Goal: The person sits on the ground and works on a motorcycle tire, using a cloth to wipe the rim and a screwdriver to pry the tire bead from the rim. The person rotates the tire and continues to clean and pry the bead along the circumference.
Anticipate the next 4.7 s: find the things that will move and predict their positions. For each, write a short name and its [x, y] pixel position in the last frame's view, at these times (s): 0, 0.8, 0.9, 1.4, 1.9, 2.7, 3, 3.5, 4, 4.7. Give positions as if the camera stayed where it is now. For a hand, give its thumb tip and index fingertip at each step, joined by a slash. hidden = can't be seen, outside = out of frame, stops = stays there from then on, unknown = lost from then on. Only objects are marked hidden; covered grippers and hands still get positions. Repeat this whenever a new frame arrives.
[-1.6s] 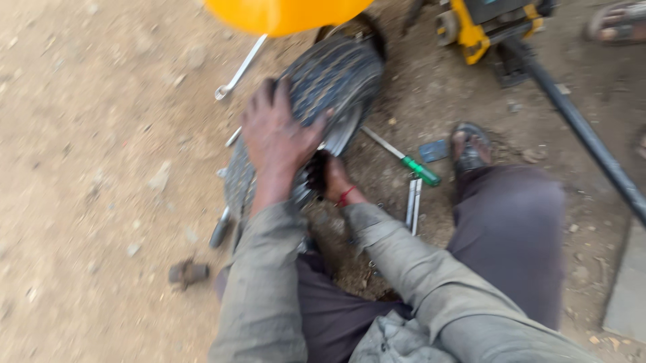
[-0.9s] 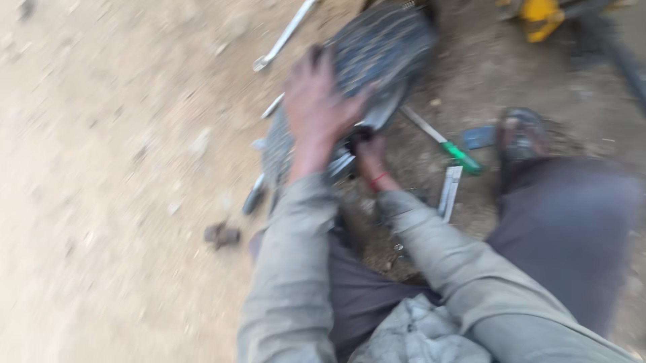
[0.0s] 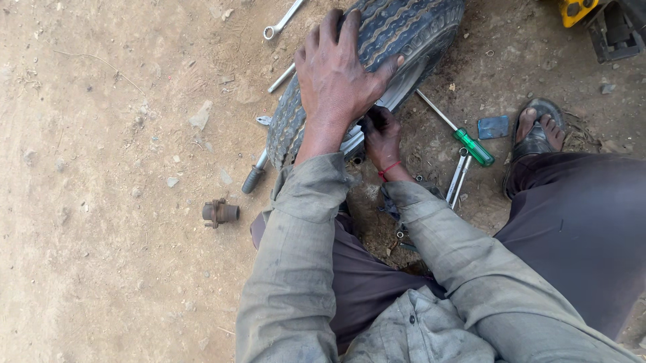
left hand: [395, 61]/[354, 12] [385, 67]/[346, 16] [383, 68]/[341, 19] [381, 69]/[338, 20] [392, 59]/[355, 14] stops
right hand: [364, 114]/[363, 111] [357, 116]/[354, 113] [355, 116]/[351, 114] [362, 112]/[354, 122] [367, 113]/[360, 119] [363, 114]/[359, 119] [366, 112]/[357, 119] [362, 111]/[362, 113] [366, 115]/[357, 116] [364, 112]/[359, 119]

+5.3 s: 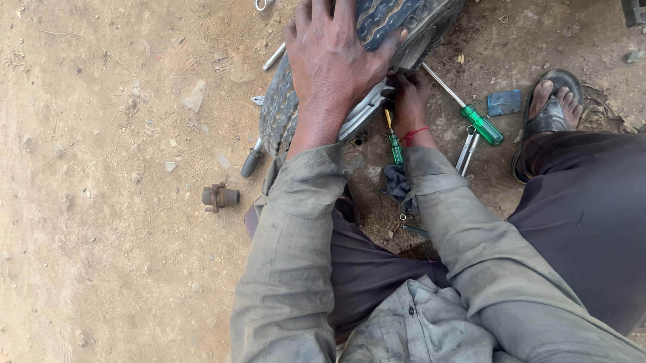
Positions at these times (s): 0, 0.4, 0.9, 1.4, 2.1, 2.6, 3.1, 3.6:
right hand: [394, 72]/[389, 70] [387, 70]/[388, 61] [385, 70]/[384, 69] [390, 65]/[380, 75] [390, 65]/[383, 80] [389, 71]/[388, 66] [390, 67]/[383, 82] [391, 68]/[385, 79]

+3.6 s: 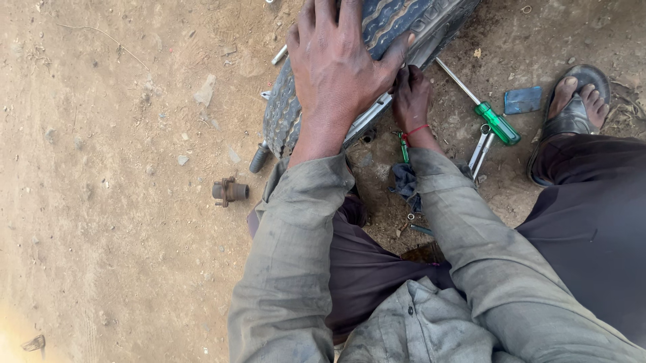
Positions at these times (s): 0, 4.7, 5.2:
right hand: [402, 64]/[396, 75] [366, 103]/[366, 104] [362, 107]/[363, 104]

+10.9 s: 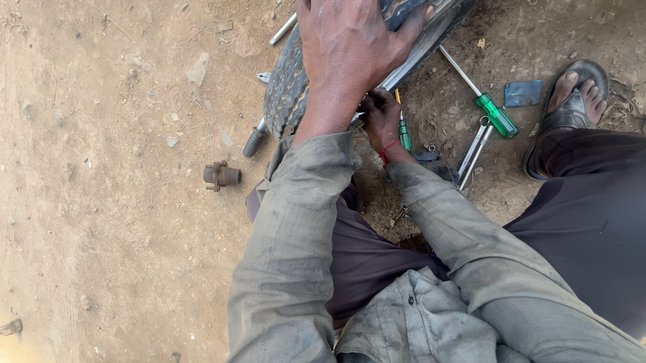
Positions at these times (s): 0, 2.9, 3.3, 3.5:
right hand: [363, 93]/[361, 89] [359, 93]/[367, 85] [376, 90]/[368, 98] [403, 71]/[399, 72]

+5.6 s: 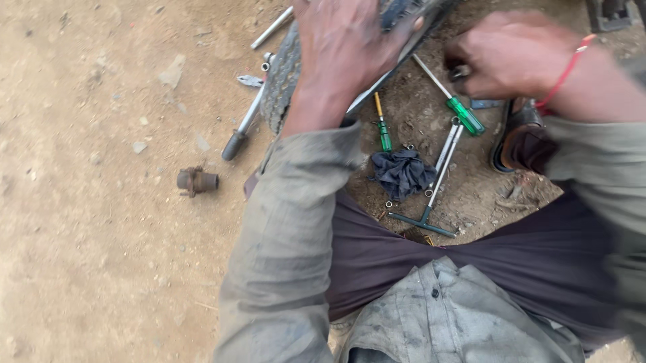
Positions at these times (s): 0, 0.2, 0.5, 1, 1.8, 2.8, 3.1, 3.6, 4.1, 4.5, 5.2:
blue-grey cloth rag: [403, 172] [403, 172] [403, 172] [398, 178] [470, 127] [437, 104] [506, 103] [507, 78] [491, 72] [512, 117] [430, 156]
small metal socket: [459, 74] [517, 73] [537, 76] hidden hidden [438, 134] [460, 133] [499, 132] [516, 73] [515, 73] [497, 113]
right hand: [474, 82]/[475, 63] [514, 87]/[527, 73] [532, 93]/[529, 72] [543, 141]/[537, 118] [503, 139]/[497, 124] [446, 146]/[437, 132] [503, 115]/[483, 108] [508, 140]/[499, 124] [515, 78]/[508, 64] [518, 88]/[516, 77] [498, 128]/[498, 102]

